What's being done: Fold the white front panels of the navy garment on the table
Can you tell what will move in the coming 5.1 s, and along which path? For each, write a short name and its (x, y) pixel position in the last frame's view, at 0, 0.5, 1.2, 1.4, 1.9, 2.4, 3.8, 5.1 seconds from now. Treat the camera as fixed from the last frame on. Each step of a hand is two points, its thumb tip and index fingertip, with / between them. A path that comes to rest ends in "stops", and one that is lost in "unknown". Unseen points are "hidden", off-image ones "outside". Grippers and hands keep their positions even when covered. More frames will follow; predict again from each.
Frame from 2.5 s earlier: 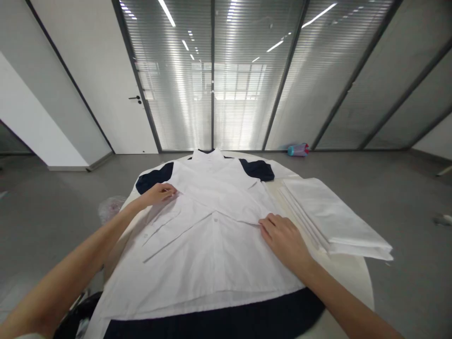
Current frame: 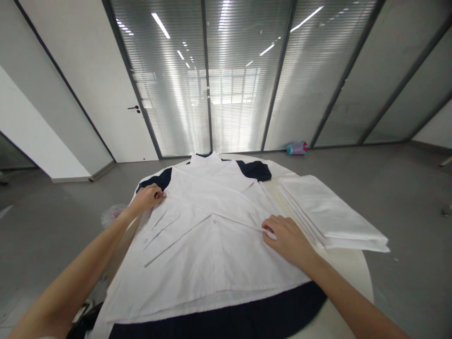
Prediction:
right hand: (265, 230)/(264, 230) (252, 236)/(252, 216) (254, 232)/(254, 227) (261, 225)/(259, 226) (268, 217)/(265, 216) (267, 211)/(264, 209) (219, 174)/(219, 173) (228, 169)/(222, 164)

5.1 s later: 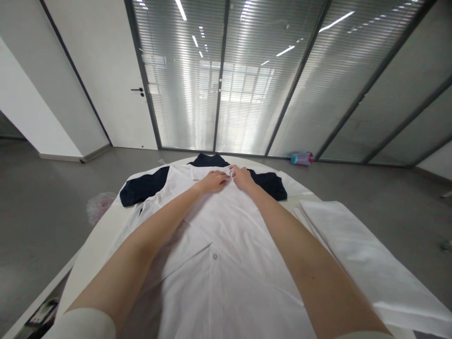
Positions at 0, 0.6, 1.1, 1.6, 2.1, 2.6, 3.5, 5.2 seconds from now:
white button-up shirt: (213, 245) (213, 246) (212, 244) (213, 243) (214, 256) (213, 251) (198, 254) (196, 247)
left hand: (226, 182)/(231, 179) (208, 174)/(211, 174) (188, 179)/(190, 178) (197, 178)/(202, 176) (271, 248)/(279, 249) (331, 335)/(354, 336) outside unknown
right hand: (236, 176)/(229, 169) (230, 175)/(227, 172) (193, 185)/(193, 180) (216, 175)/(215, 173) (257, 192)/(260, 192) (263, 201)/(267, 199) (224, 175)/(229, 172) (222, 162)/(217, 164)

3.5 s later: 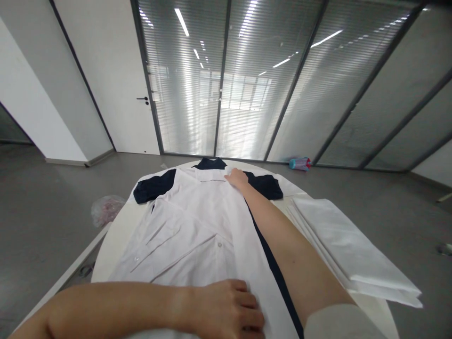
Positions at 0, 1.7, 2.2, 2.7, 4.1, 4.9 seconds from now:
white button-up shirt: (205, 243) (201, 243) (199, 243) (199, 242) (196, 244) (196, 239)
right hand: (226, 176)/(231, 174) (224, 165)/(219, 167) (218, 168)/(216, 167) (218, 165)/(217, 167) (212, 179)/(215, 170) outside

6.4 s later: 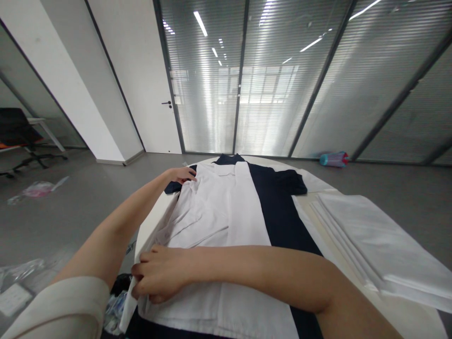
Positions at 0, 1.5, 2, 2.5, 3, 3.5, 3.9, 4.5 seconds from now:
white button-up shirt: (216, 226) (236, 227) (236, 225) (236, 224) stops
left hand: (198, 182)/(199, 177) (230, 168)/(229, 168) (232, 170)/(231, 170) (233, 171)/(229, 169) (230, 169)/(228, 165) (234, 167)/(234, 166) (234, 169)/(235, 165) (244, 175)/(247, 169)
right hand: (148, 293)/(134, 294) (223, 325)/(227, 323) (238, 325)/(239, 327) (241, 325)/(244, 327) (237, 318)/(239, 316) (244, 321)/(248, 320) (243, 329)/(249, 327) (244, 329)/(252, 327)

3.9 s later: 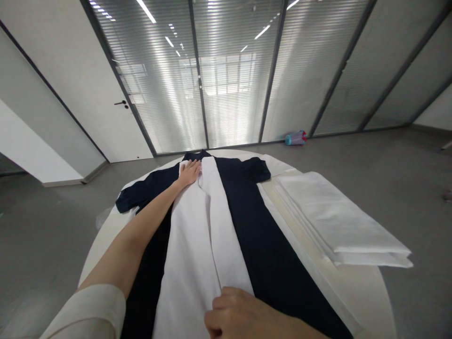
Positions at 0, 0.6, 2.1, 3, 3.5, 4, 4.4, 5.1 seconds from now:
white button-up shirt: (202, 226) (202, 225) (200, 244) stops
left hand: (198, 167)/(200, 162) (209, 171)/(212, 164) (213, 212)/(219, 197) (213, 212)/(219, 197) (211, 208)/(219, 197) (211, 209)/(219, 198) (187, 226)/(201, 213) outside/(186, 322)
right hand: outside outside outside outside/(110, 330) outside (206, 250)/(206, 234) (233, 253)/(221, 250) (255, 306)/(231, 297)

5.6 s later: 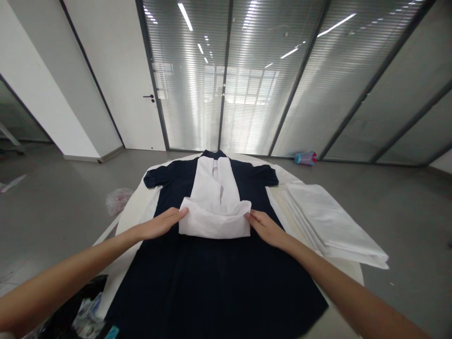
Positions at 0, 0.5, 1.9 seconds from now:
white button-up shirt: (215, 202) (214, 203) (217, 222)
left hand: (188, 209)/(187, 225) (191, 228)/(204, 223) (180, 320)/(219, 286)
right hand: (244, 214)/(239, 223) (240, 211)/(237, 220) (229, 302)/(218, 296)

